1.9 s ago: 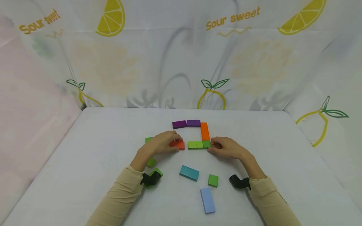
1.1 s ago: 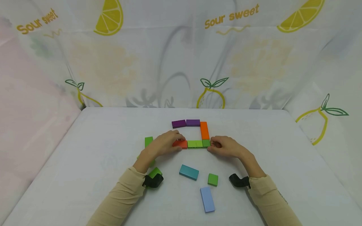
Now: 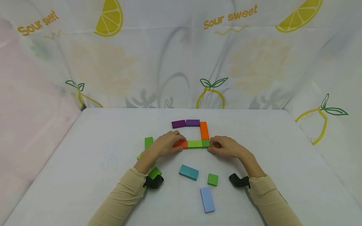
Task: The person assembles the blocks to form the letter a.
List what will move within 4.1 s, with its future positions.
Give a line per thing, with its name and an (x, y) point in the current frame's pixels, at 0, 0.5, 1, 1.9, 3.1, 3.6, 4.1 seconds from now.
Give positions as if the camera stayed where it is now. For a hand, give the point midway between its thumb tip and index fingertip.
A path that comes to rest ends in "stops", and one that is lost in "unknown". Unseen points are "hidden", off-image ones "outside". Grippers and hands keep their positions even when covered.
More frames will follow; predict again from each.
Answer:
left hand: (181, 146) (181, 146) (182, 144) (163, 141) (148, 145) stops
right hand: (208, 150) (208, 150) (209, 150) (209, 150) (210, 149) (205, 154) (195, 163)

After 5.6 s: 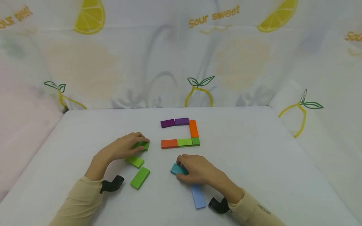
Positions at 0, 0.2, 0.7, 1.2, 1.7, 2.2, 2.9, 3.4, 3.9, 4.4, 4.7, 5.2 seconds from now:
green rectangular block: (141, 146) (141, 146) (142, 146) (142, 148) (142, 147) (143, 147) (143, 149) (144, 149) (146, 150) (148, 153) stops
teal rectangular block: (180, 170) (180, 170) (180, 170) (180, 169) (180, 168) (184, 163) (188, 162) (191, 159) (194, 158) (196, 155) stops
left hand: (142, 146) (141, 146) (143, 148) (142, 147) (143, 147) (143, 147) (143, 149) (144, 151) (146, 152) (148, 156) stops
right hand: (174, 172) (174, 172) (175, 173) (176, 171) (177, 169) (182, 165) (185, 163) (189, 160) (192, 158) (195, 156) stops

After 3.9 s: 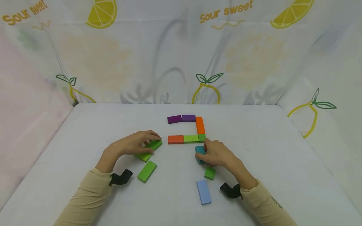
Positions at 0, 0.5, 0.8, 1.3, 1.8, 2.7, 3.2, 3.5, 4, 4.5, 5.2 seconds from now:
green rectangular block: (154, 146) (155, 148) (157, 149) (157, 150) (159, 149) stops
left hand: (153, 147) (155, 151) (154, 152) (156, 151) (158, 151) (160, 151) (160, 151) (162, 151) (162, 151) (152, 143) (152, 142)
right hand: (198, 155) (201, 153) (202, 152) (203, 152) (202, 151) (202, 149) (202, 149) (202, 149) (202, 149) (203, 144) (141, 173)

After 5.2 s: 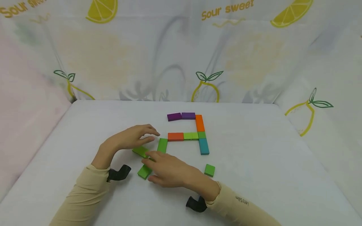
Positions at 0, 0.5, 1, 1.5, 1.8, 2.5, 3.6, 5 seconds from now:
lime green rectangular block: (141, 152) (138, 152) (140, 162) (151, 169) (157, 171) (164, 172) (172, 164) (172, 161)
green rectangular block: (145, 171) (145, 171) (147, 178) (160, 185) (166, 190) (173, 188) stops
left hand: (153, 139) (153, 139) (155, 141) (159, 143) (159, 147) stops
right hand: (142, 170) (136, 164) (141, 177) (151, 185) (156, 181) (165, 175) (173, 166) (172, 164)

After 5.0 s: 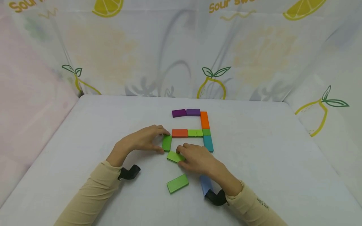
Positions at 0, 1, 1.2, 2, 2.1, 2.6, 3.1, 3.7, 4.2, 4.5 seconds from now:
left hand: (163, 145) (164, 145) (163, 145) (169, 143) (171, 146) (176, 154) (178, 161) (177, 162) stops
right hand: (175, 160) (176, 160) (176, 160) (177, 165) (175, 167) (173, 181) (172, 188) (173, 188) (176, 187) (178, 186)

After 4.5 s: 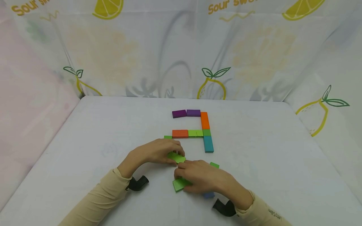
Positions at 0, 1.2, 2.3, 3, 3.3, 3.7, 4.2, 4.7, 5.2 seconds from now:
green rectangular block: (182, 183) (190, 172) (192, 165) (193, 163) stops
left hand: (176, 163) (175, 163) (174, 163) (173, 164) (173, 164) (173, 164) (172, 163) (175, 162) (182, 155)
right hand: (178, 186) (184, 175) (187, 168) (187, 165) (187, 165) (187, 165) (187, 165) (187, 163) (200, 161)

